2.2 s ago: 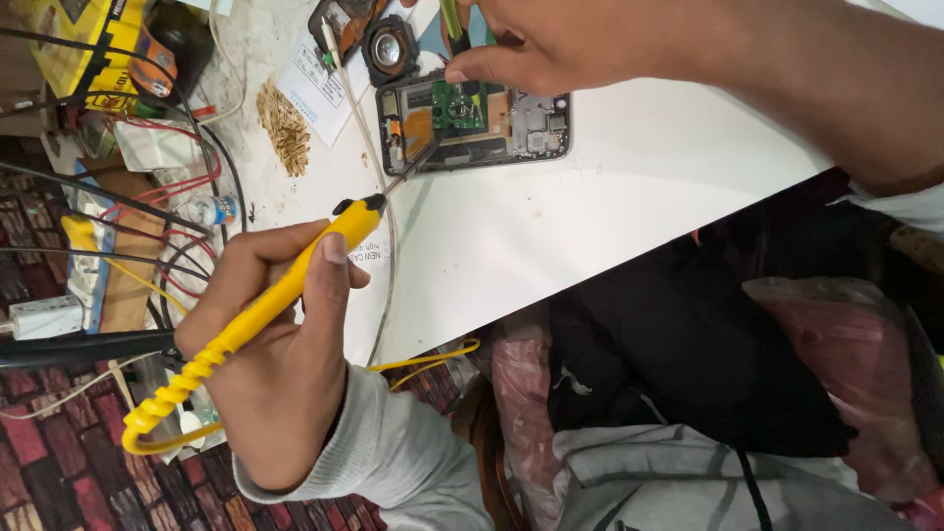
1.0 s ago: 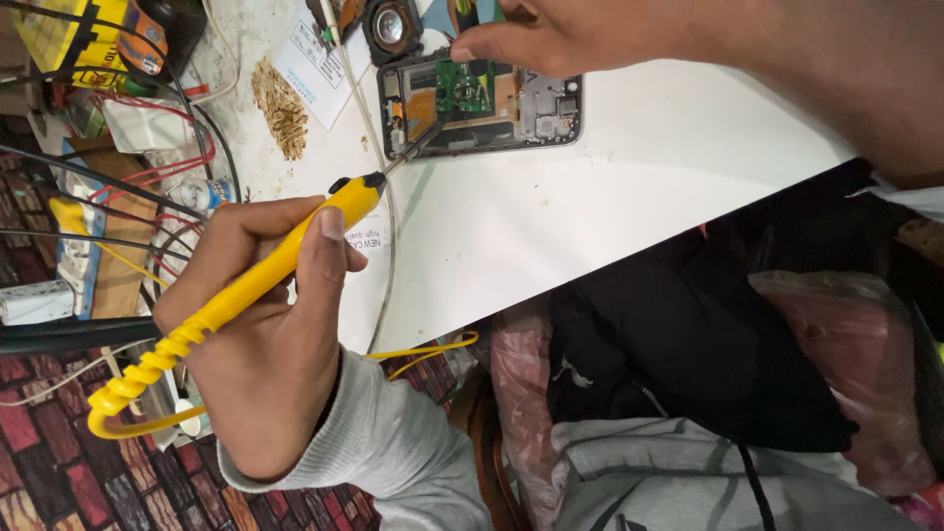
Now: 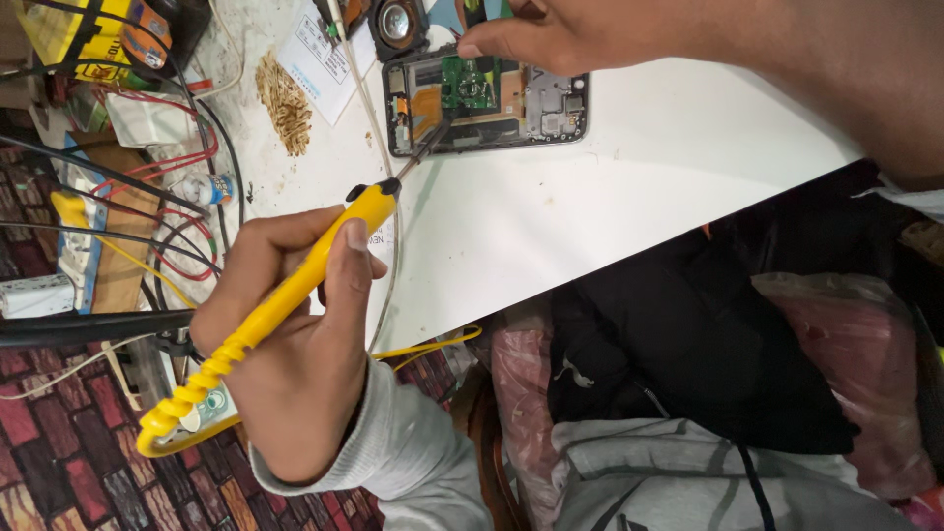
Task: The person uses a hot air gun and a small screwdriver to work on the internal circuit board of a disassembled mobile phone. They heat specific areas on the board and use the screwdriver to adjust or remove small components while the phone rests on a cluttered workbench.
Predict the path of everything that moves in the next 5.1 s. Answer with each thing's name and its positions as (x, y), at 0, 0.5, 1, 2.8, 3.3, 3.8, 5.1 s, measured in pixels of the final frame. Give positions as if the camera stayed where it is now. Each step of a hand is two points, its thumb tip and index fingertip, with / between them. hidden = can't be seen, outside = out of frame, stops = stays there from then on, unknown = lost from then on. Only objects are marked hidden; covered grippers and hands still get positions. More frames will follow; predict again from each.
yellow soldering iron: (319, 263) (348, 277) (373, 286) (392, 287) (393, 286) (373, 294) (311, 299)
green and black screwdriver: (474, 12) (474, 10) (472, 5) hidden (481, 46) (487, 43) outside
left hand: (353, 233)/(339, 230) (366, 256)/(350, 247) (382, 278)/(362, 267) (410, 280)/(372, 266) (400, 291)/(376, 276) (362, 312)/(352, 296) (317, 311)/(307, 298)
right hand: (475, 52)/(508, 38) (481, 54)/(514, 32) (482, 51)/(525, 28) unknown

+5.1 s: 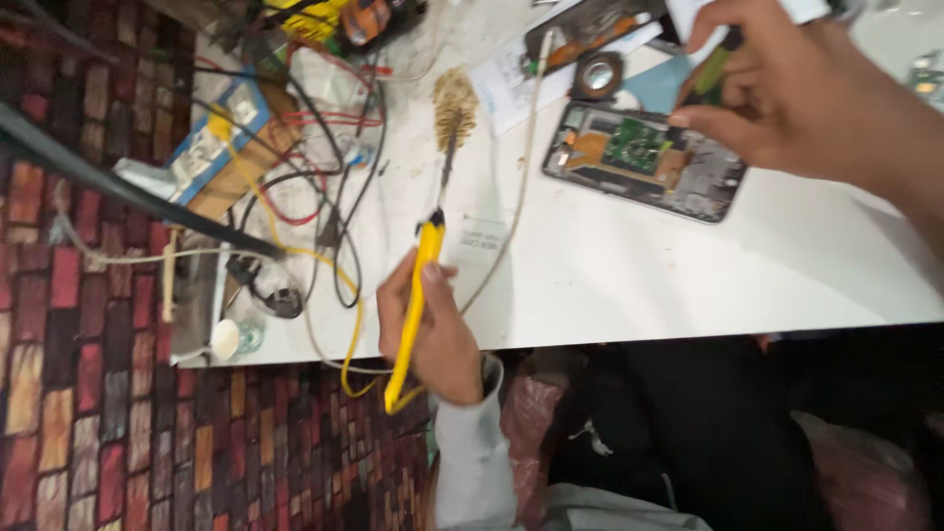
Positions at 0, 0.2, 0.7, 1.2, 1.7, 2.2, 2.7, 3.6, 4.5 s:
yellow soldering iron: (426, 258) (520, 294) (555, 291) (550, 293) (561, 287) (586, 288) (546, 281) (517, 261) (538, 262)
green and black screwdriver: (706, 78) (713, 59) (709, 60) (704, 66) (697, 68) (702, 64) (703, 64) (684, 77) (675, 81)
left hand: (430, 270)/(419, 256) (518, 309)/(498, 289) (558, 304)/(539, 285) (558, 300)/(536, 280) (578, 284)/(551, 266) (611, 283)/(579, 262) (555, 276)/(540, 264) (516, 268)/(505, 257) (531, 268)/(525, 259)
right hand: (690, 118)/(697, 49) (696, 103)/(707, 26) (687, 111)/(700, 26) (681, 111)/(693, 35) (674, 110)/(685, 29) (680, 108)/(691, 25) (682, 104)/(697, 14) (696, 70)/(707, 66) (689, 73)/(711, 86)

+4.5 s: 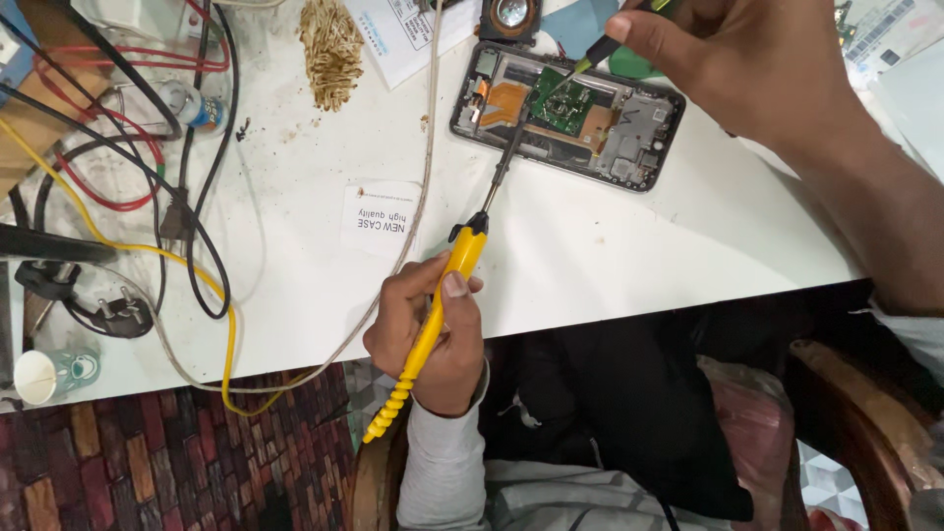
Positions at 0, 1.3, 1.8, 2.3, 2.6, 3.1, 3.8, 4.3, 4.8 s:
green and black screwdriver: (614, 37) (611, 51) (611, 50) (608, 54) (607, 54) (610, 54) (606, 57) (609, 71) (613, 59)
small green circuit board: (562, 102) (560, 111) (560, 109) (561, 110) (556, 116) stops
right hand: (630, 28)/(652, 46) (626, 30)/(643, 49) (624, 33)/(648, 51) (618, 40)/(649, 58) (610, 38)/(628, 50) (614, 20)/(654, 80) (619, 32)/(614, 51) (606, 73)/(661, 78) (636, 55)/(635, 59)

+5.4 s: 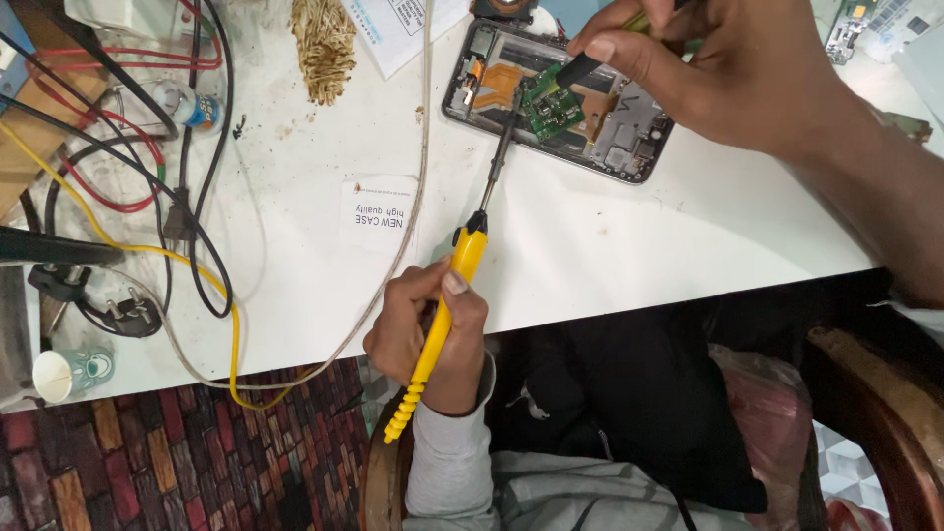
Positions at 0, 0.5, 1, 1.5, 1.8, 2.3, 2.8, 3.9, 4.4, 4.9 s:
green and black screwdriver: (606, 47) (598, 71) (608, 52) (597, 48) (605, 30) (606, 45) (616, 19) (604, 35) stops
small green circuit board: (550, 103) (551, 102) (551, 102) (552, 90) (551, 83) (554, 80) (559, 77) stops
right hand: (619, 44)/(658, 42) (602, 69)/(650, 68) (631, 41)/(651, 45) (616, 38)/(642, 40) (621, 26)/(645, 37) (620, 38)/(637, 54) (643, 9)/(642, 18) (619, 26)/(637, 46) (622, 22)/(636, 44) (620, 23)/(646, 51)

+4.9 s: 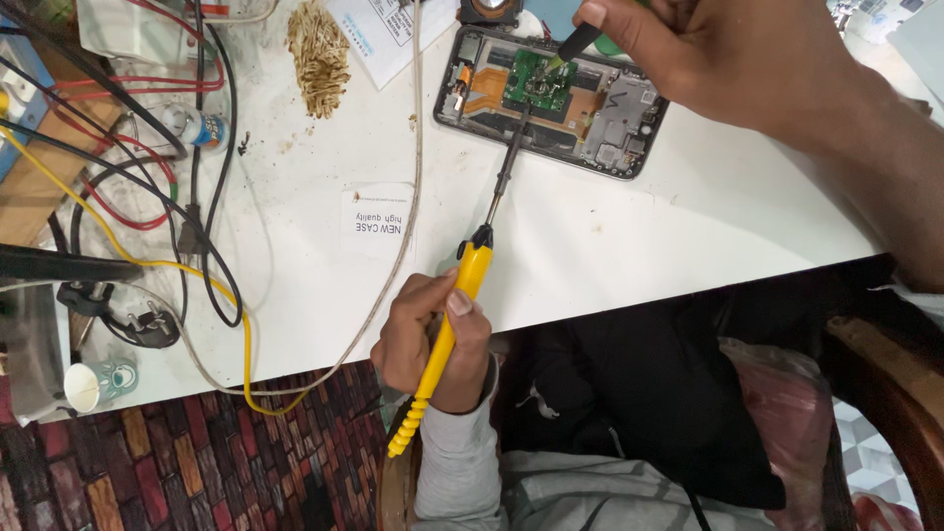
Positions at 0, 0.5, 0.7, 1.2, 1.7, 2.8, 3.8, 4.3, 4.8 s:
yellow soldering iron: (469, 276) (465, 273) (460, 265) (436, 260) (474, 262) (498, 277) (517, 282) (493, 274) (516, 280)
left hand: (453, 281)/(448, 272) (448, 277)/(443, 268) (442, 271)/(439, 263) (411, 271)/(429, 272) (462, 270)/(457, 264) (487, 276)/(473, 277) (516, 278)/(494, 272) (493, 259)/(477, 259) (533, 282)/(504, 269)
right hand: (597, 23)/(626, 48) (595, 18)/(609, 25) (600, 16)/(617, 28) (605, 19)/(658, 54) (610, 14)/(633, 33) (604, 11)/(655, 49) (606, 15)/(641, 39) (607, 12)/(635, 31) (608, 13)/(633, 32)

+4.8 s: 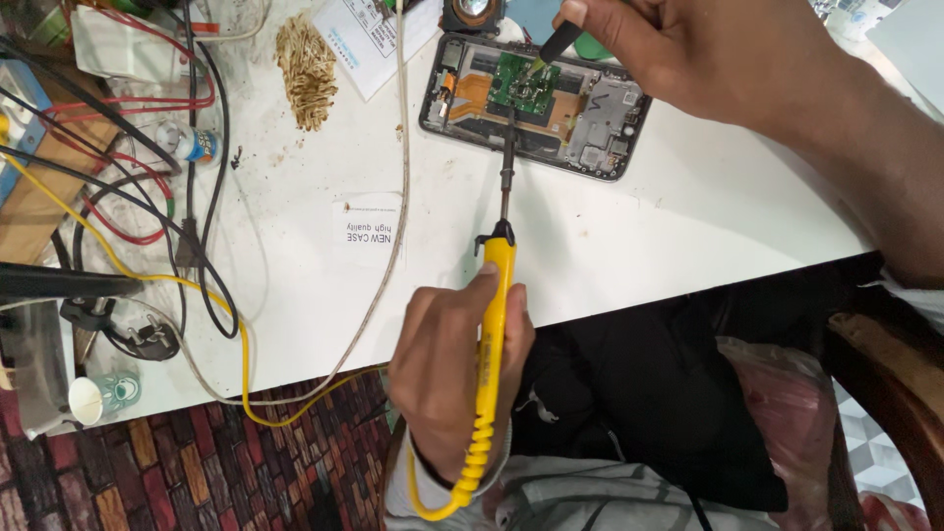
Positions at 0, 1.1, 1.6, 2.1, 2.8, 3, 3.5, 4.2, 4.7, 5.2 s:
yellow soldering iron: (496, 283) (503, 284) (501, 283) (502, 283) (425, 275) (419, 278) (429, 276) (399, 328) (258, 228) (291, 212)
green and black screwdriver: (566, 34) (564, 33) (564, 35) (566, 33) (572, 29) (572, 36) (554, 44) (512, 71) outside outside
left hand: (514, 285)/(482, 273) (518, 282)/(490, 273) (522, 284)/(490, 272) (524, 285)/(491, 267) (417, 289)/(408, 272) (410, 293)/(400, 275) (420, 290)/(411, 278) (398, 342)/(385, 329) (273, 232)/(251, 217) (296, 212)/(279, 194)
right hand: (579, 19)/(607, 36) (578, 18)/(608, 34) (578, 19)/(607, 35) (581, 18)/(605, 30) (585, 24)/(606, 27) (577, 20)/(605, 11) (562, 32)/(601, 6) (499, 83)/(519, 34) outside outside

